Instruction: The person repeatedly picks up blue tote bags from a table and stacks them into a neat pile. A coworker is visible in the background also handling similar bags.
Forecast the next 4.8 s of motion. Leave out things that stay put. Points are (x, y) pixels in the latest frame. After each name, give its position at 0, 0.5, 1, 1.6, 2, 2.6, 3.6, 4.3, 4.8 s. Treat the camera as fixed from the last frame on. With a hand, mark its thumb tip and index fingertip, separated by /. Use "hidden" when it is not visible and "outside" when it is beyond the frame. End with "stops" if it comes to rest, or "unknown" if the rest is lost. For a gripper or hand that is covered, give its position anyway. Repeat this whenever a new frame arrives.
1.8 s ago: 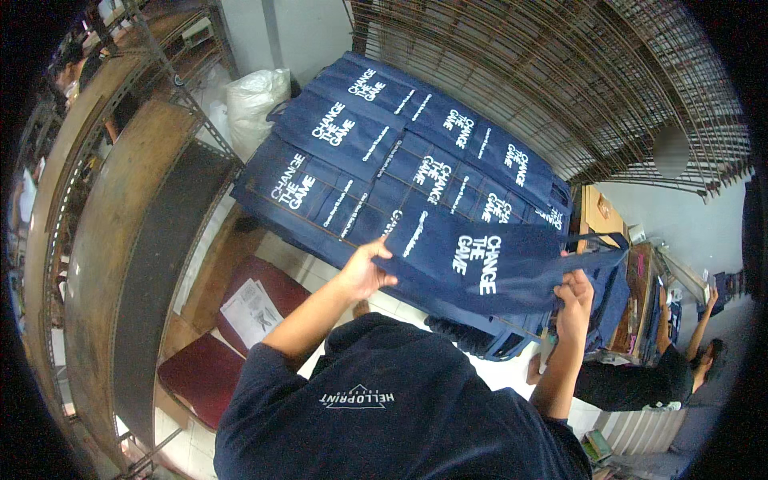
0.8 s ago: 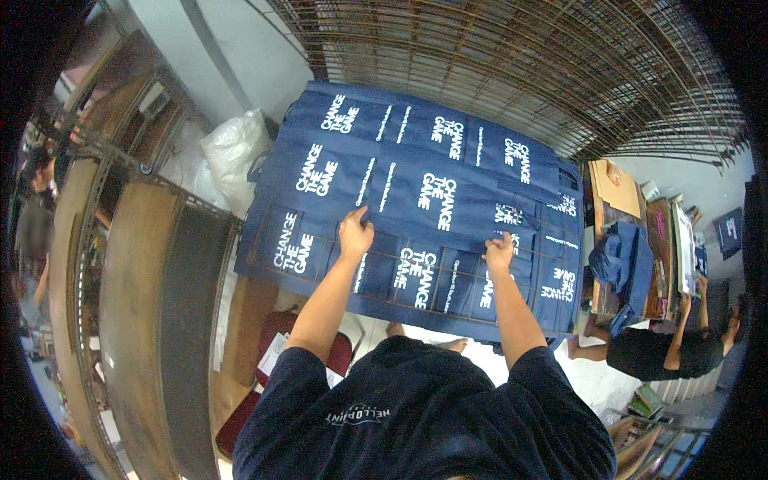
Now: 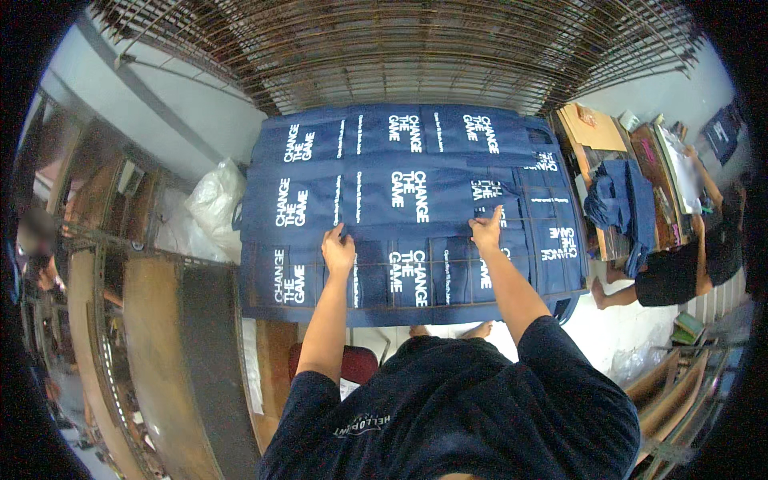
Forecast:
blue printed tote bag: hidden hidden hidden hidden (691, 192) (635, 203) (540, 194) (489, 192) (487, 192)
left hand: (348, 237)/(341, 225) (327, 235)/(312, 216) (363, 269)/(353, 250) (408, 379)/(392, 372) (433, 357)/(424, 353) (468, 348)/(457, 340) (488, 243)/(482, 234) (443, 234)/(429, 223) (439, 233)/(426, 225)
right hand: (471, 222)/(501, 206) (525, 219)/(553, 213) (613, 247)/(624, 245) (615, 282)/(616, 280) (644, 255)/(637, 256) (641, 234)/(639, 233) (598, 215)/(598, 204) (538, 214)/(546, 203) (547, 206)/(564, 206)

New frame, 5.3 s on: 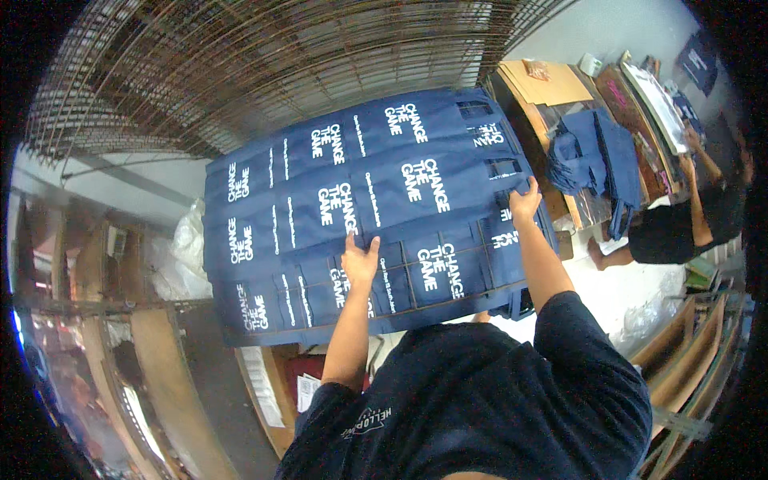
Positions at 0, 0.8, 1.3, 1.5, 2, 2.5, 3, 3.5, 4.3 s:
blue printed tote bag: hidden hidden hidden hidden hidden (669, 138) (594, 152) (626, 181) (514, 218)
left hand: (374, 240)/(348, 232) (442, 327)/(434, 316) (440, 364)/(431, 358) (447, 366)/(439, 360) (436, 358)/(427, 352) (449, 347)/(438, 338) (456, 356)/(444, 348) (565, 241)/(549, 205) (497, 221)/(481, 189)
right hand: (512, 193)/(530, 178) (571, 286)/(576, 280) (562, 271)/(565, 261) (557, 265)/(560, 254) (565, 278)/(567, 271) (627, 215)/(611, 214) (605, 184)/(602, 184) (675, 201)/(669, 188) (595, 236)/(582, 235)

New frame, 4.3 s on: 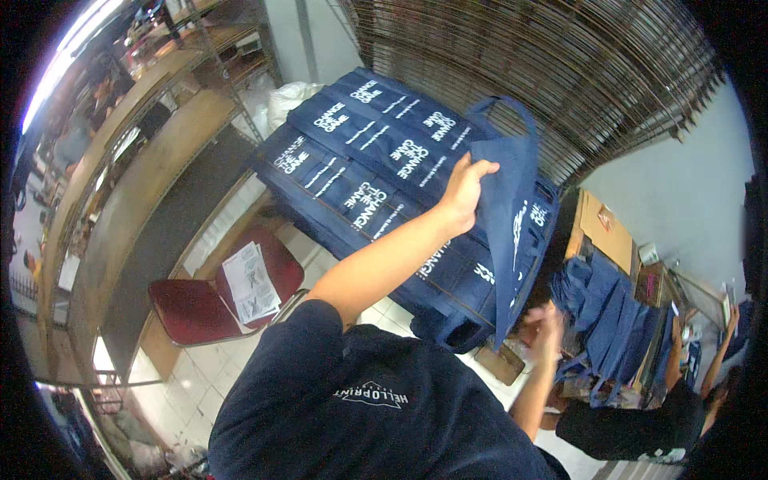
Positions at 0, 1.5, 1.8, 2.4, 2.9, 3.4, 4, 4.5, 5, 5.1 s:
blue printed tote bag: (509, 222) (292, 151) (296, 153) stops
blue printed tote bag: hidden hidden hidden hidden hidden hidden (652, 323) (611, 315) (614, 314) (615, 306)
left hand: (500, 168)/(504, 153) (256, 169)/(250, 167) (258, 167)/(251, 164) (257, 168)/(250, 164) (257, 167)/(250, 165) (263, 220)/(257, 226) (300, 276)/(300, 275) (320, 302)/(319, 299) (393, 288)/(392, 283) (416, 295)/(416, 289)
right hand: (552, 309)/(543, 307) (324, 203)/(346, 187) (326, 205)/(351, 189) (369, 220)/(393, 212) (375, 220)/(398, 213) (425, 240)/(443, 235) (578, 365)/(566, 357) (584, 338)/(569, 343) (608, 352)/(606, 350) (614, 354)/(615, 350)

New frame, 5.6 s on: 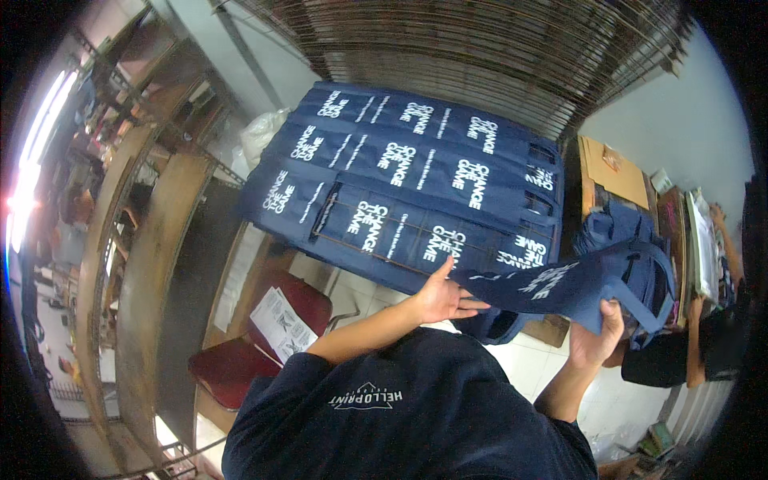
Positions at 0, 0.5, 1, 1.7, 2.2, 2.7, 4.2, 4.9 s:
blue printed tote bag: (546, 284) (352, 200) (355, 216) (358, 217) (357, 218) (361, 219) stops
left hand: (452, 253)/(485, 279) (298, 222)/(309, 213) (315, 239)/(313, 231) (313, 240)/(311, 232) (310, 238)/(308, 232) (309, 238)/(308, 231) (362, 302)/(362, 297) (387, 341)/(384, 339)
right hand: (605, 305)/(607, 285) (457, 243)/(466, 221) (423, 266)/(437, 263) (422, 268)/(429, 270) (424, 268)/(428, 274) (423, 273)/(429, 274) (508, 363)/(514, 364) (529, 357)/(534, 356)

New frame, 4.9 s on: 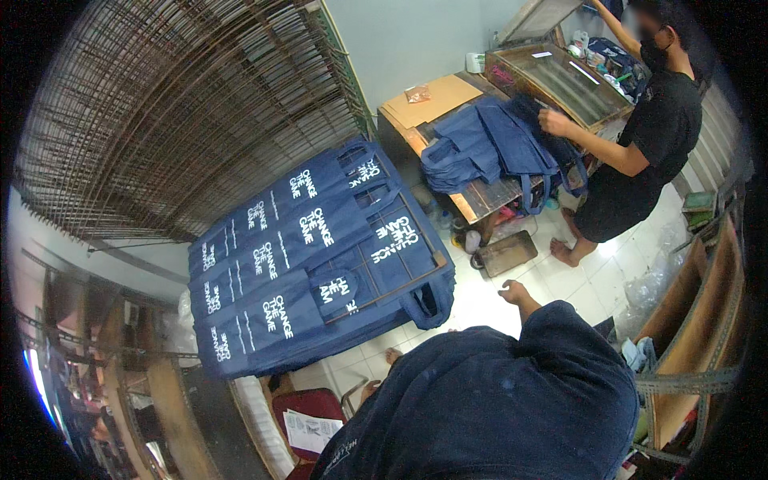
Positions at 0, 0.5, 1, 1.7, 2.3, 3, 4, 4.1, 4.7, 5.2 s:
left hand: (382, 382)/(381, 382) (376, 380)/(374, 376) (377, 382)/(377, 376) (383, 374)/(376, 372) (386, 381)/(380, 379) (370, 382)/(374, 377) (391, 386)/(384, 382) (392, 387)/(385, 382) (399, 363)/(393, 358) (402, 398)/(395, 396)
right hand: (499, 293)/(506, 287) (498, 292)/(502, 285) (514, 297)/(522, 282) (492, 259)/(496, 250) (494, 269)/(492, 263) (511, 268)/(504, 259) (503, 296)/(502, 292) (507, 298)/(505, 293) (509, 278)/(508, 275) (422, 278)/(420, 273)

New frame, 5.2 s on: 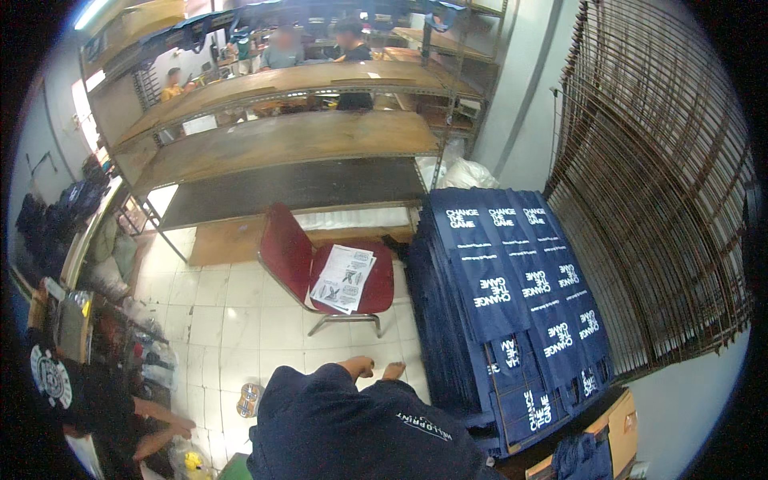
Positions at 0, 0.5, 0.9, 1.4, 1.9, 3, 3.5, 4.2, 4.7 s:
left hand: (369, 377)/(371, 369) (363, 370)/(363, 358) (343, 372)/(344, 361) (369, 361)/(372, 350) (415, 373)/(417, 370) (385, 357)/(389, 355) (388, 363)/(393, 361) (440, 397)/(445, 393) outside
right hand: (486, 422)/(489, 420) (475, 364)/(478, 361) (470, 358)/(473, 355) (454, 456)/(456, 457) (386, 474)/(384, 475) outside outside (439, 478)/outside outside

